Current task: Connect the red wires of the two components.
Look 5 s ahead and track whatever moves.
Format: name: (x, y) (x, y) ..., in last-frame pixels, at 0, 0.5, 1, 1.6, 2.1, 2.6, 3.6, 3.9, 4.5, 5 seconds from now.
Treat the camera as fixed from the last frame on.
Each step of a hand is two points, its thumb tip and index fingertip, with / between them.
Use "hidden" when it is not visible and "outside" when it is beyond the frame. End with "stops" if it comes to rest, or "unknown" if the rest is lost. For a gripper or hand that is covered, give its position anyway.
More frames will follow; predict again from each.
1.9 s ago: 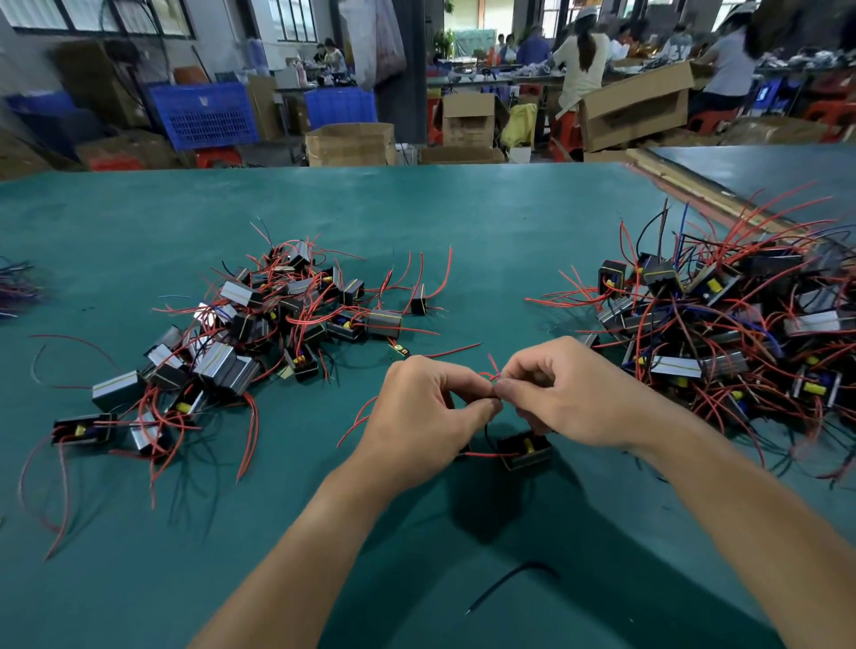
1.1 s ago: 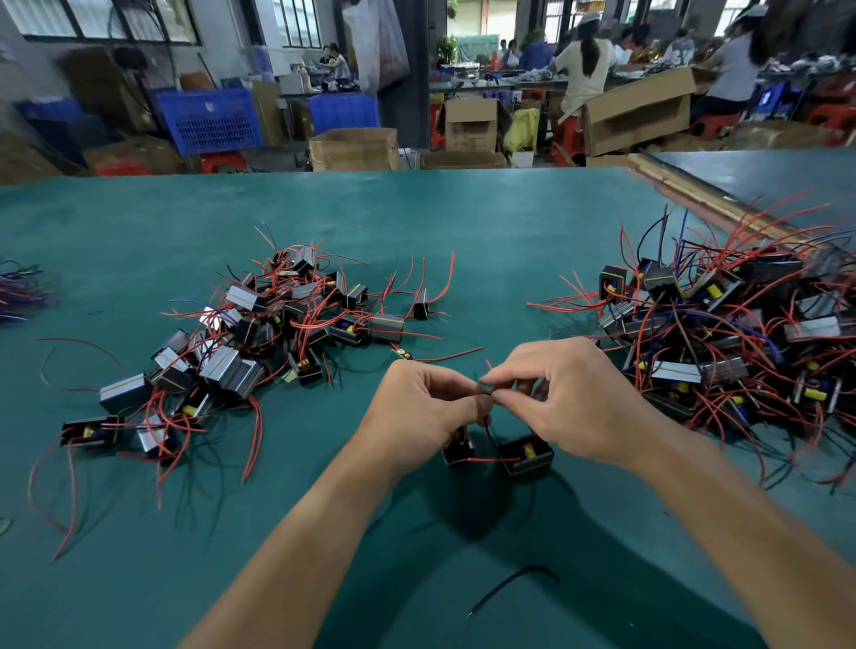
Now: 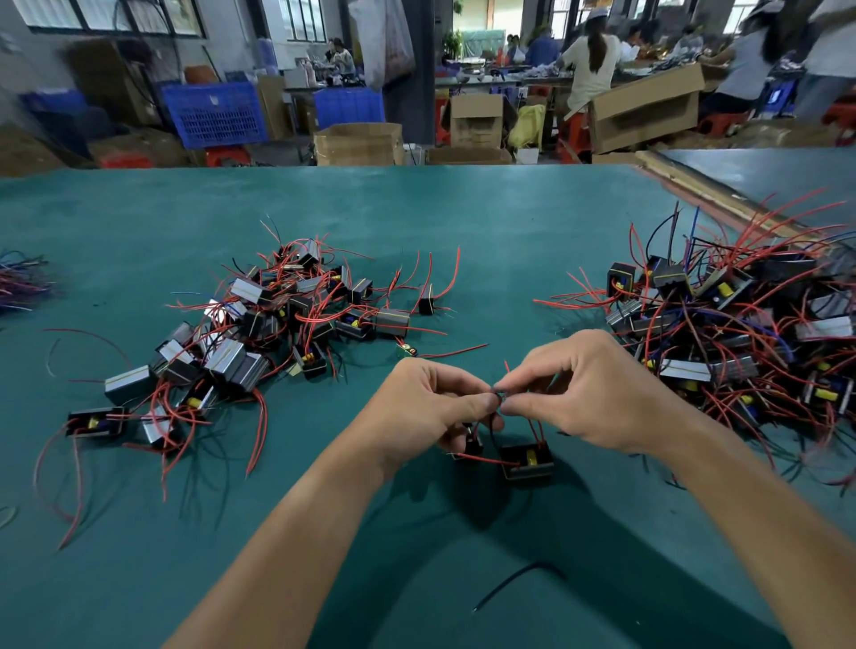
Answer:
left hand: (495, 403)/(502, 411) (506, 404)/(517, 411) (496, 401)/(502, 403) (502, 407)/(508, 414) (499, 396)/(503, 403) (496, 377)/(501, 382) (482, 371)/(477, 371) (466, 362)/(479, 373) (495, 377)/(498, 379) (492, 380)/(500, 360)
right hand: (497, 407)/(491, 396) (501, 398)/(533, 412) (503, 394)/(500, 391) (508, 408)/(524, 428) (504, 387)/(537, 410) (505, 384)/(512, 393) (491, 386)/(515, 411) (506, 376)/(512, 376) (497, 374)/(499, 371) (501, 361)/(499, 358)

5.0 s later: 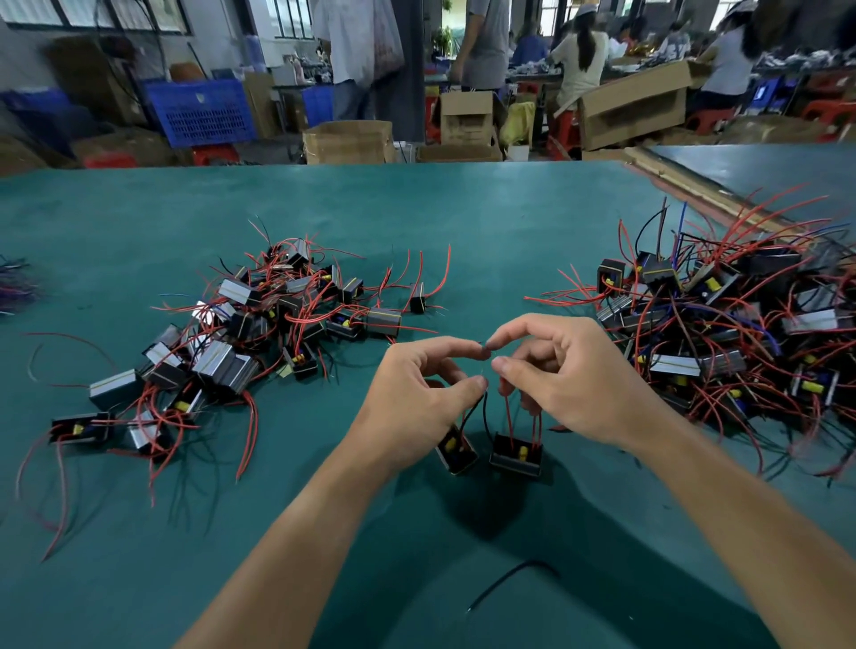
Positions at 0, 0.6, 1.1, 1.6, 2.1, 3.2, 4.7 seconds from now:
left hand: (483, 378)/(491, 357) (494, 386)/(499, 381) (508, 391)/(505, 393) (507, 396)/(499, 397) (494, 381)/(499, 394) (494, 394)/(501, 403) (495, 392)/(499, 405)
right hand: (493, 359)/(490, 355) (489, 372)/(487, 370) (493, 370)/(494, 363) (498, 378)/(501, 389) (505, 376)/(511, 392) (496, 384)/(513, 401) (505, 385)/(517, 395)

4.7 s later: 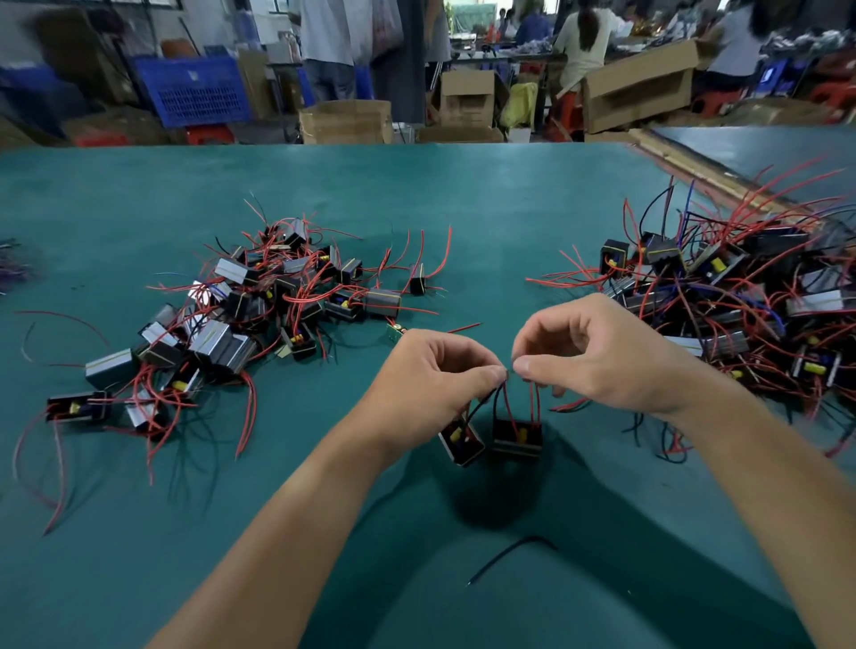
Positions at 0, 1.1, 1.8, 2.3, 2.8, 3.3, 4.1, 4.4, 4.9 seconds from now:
small black component with red wires: (461, 442) (458, 449) (460, 445) (457, 441) (458, 437) (449, 432) (442, 417) (478, 334) hidden
small black component with red wires: (516, 438) (514, 449) (515, 444) (514, 443) (516, 441) (484, 417) (479, 413) (526, 329) hidden
left hand: (496, 371)/(501, 384) (502, 389)/(504, 401) (491, 375)/(496, 386) (488, 368)/(491, 379) (496, 363)/(497, 378) (469, 333)/(472, 356) (447, 319)/(439, 335) (380, 312)/(380, 322) (417, 338)/(413, 335)
right hand: (507, 364)/(519, 373) (517, 380)/(502, 377) (503, 360)/(510, 363) (500, 363)/(498, 369) (501, 364)/(511, 384) (467, 426)/(491, 406) (446, 437)/(463, 412) (490, 352)/(499, 331) (674, 235)/(711, 214)

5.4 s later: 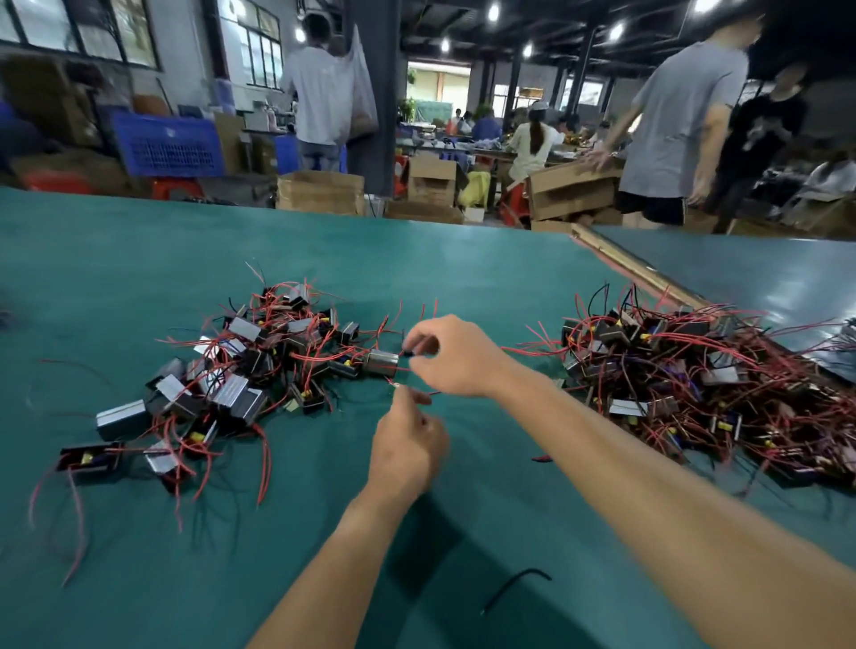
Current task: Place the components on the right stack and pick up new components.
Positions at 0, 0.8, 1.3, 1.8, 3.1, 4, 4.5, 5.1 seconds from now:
small black and silver component with red wires: (312, 400) (312, 400) (297, 394) (379, 268) (439, 441) (442, 445) (445, 449) (461, 479)
small black and silver component with red wires: (381, 363) hidden hidden (397, 307) (516, 453) (508, 440) stops
left hand: (425, 424)/(432, 405) (446, 435)/(448, 418) unknown
right hand: (420, 363)/(406, 355) (355, 386)/(353, 360) (289, 402)/(303, 367) (381, 291)/(386, 263) (498, 409)/(505, 420) (505, 408)/(510, 420) (516, 402)/(516, 394) (506, 429)/(499, 426)

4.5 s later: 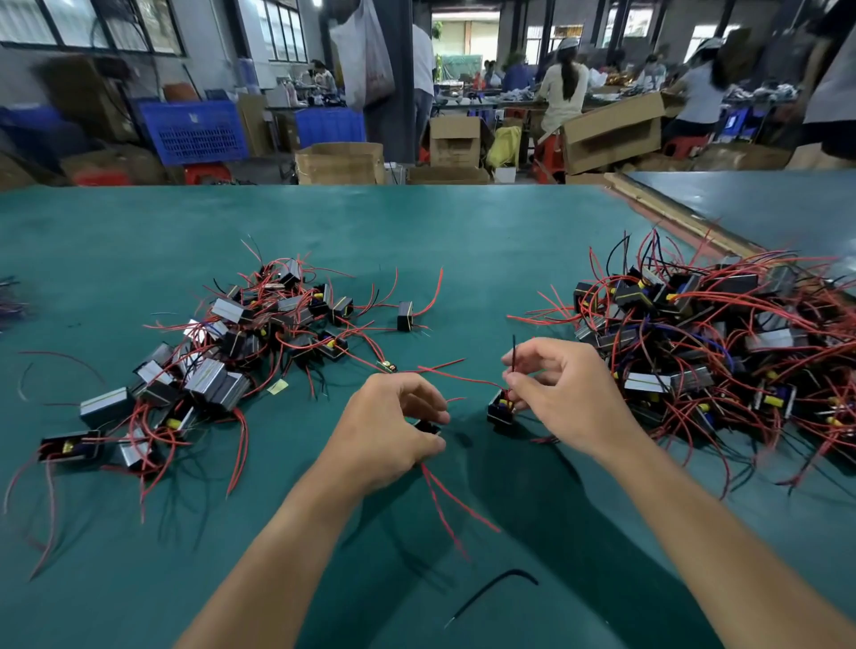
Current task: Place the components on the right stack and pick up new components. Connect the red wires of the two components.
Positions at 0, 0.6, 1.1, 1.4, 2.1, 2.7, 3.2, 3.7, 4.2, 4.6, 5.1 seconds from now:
small black and silver component with red wires: (427, 431) (445, 462) (418, 452) (415, 469) (425, 508) (421, 502) (423, 490) (424, 487) (429, 477) (429, 474) (425, 483)
small black and silver component with red wires: (503, 409) (502, 411) (498, 412) (500, 411) (514, 428) (521, 441) (523, 452) stops
left hand: (435, 447)/(442, 421) (452, 423)/(439, 403) (418, 397)/(434, 385) (448, 399)/(456, 412) (465, 435)/(469, 427) (450, 442)/(468, 423) (468, 424)/(458, 412) (467, 409)/(459, 405) (466, 396)/(464, 390) (465, 391)/(470, 395) (483, 424)/(479, 422)
right hand: (510, 377)/(507, 367) (500, 407)/(490, 404) (499, 394)/(485, 377) (494, 391)/(494, 399) (504, 363)/(509, 376) (498, 383)/(497, 390) (485, 403)/(485, 407) (479, 412)/(483, 417) (469, 426)/(468, 426) (487, 390)/(485, 381) (479, 406)/(470, 402)

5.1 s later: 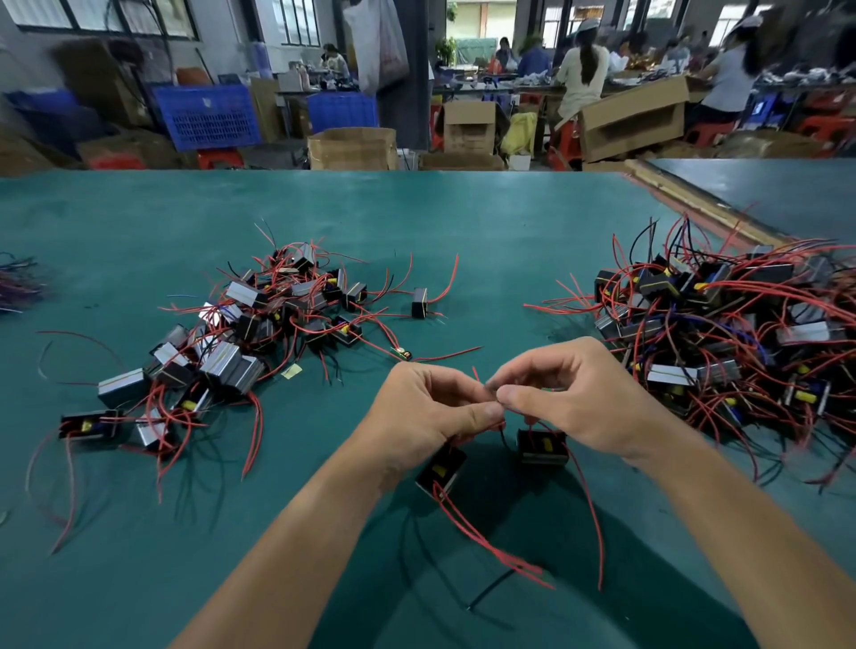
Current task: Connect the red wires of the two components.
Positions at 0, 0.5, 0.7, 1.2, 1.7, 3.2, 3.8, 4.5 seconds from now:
small black and silver component with red wires: (542, 447) (542, 447) (544, 447) (542, 448) (542, 446) (543, 465) (543, 467) (525, 508)
left hand: (501, 414)/(497, 411) (501, 418)/(476, 386) (506, 423)/(477, 389) (509, 415)/(497, 390) (505, 416)/(492, 389) (495, 400)/(498, 405) (499, 401)/(504, 408) (507, 425)/(496, 411)
right hand: (498, 395)/(488, 390) (496, 404)/(487, 399) (499, 403)/(491, 401) (508, 400)/(504, 400) (490, 397)/(514, 401) (503, 391)/(496, 393) (503, 412)/(509, 414) (509, 425)/(516, 430)

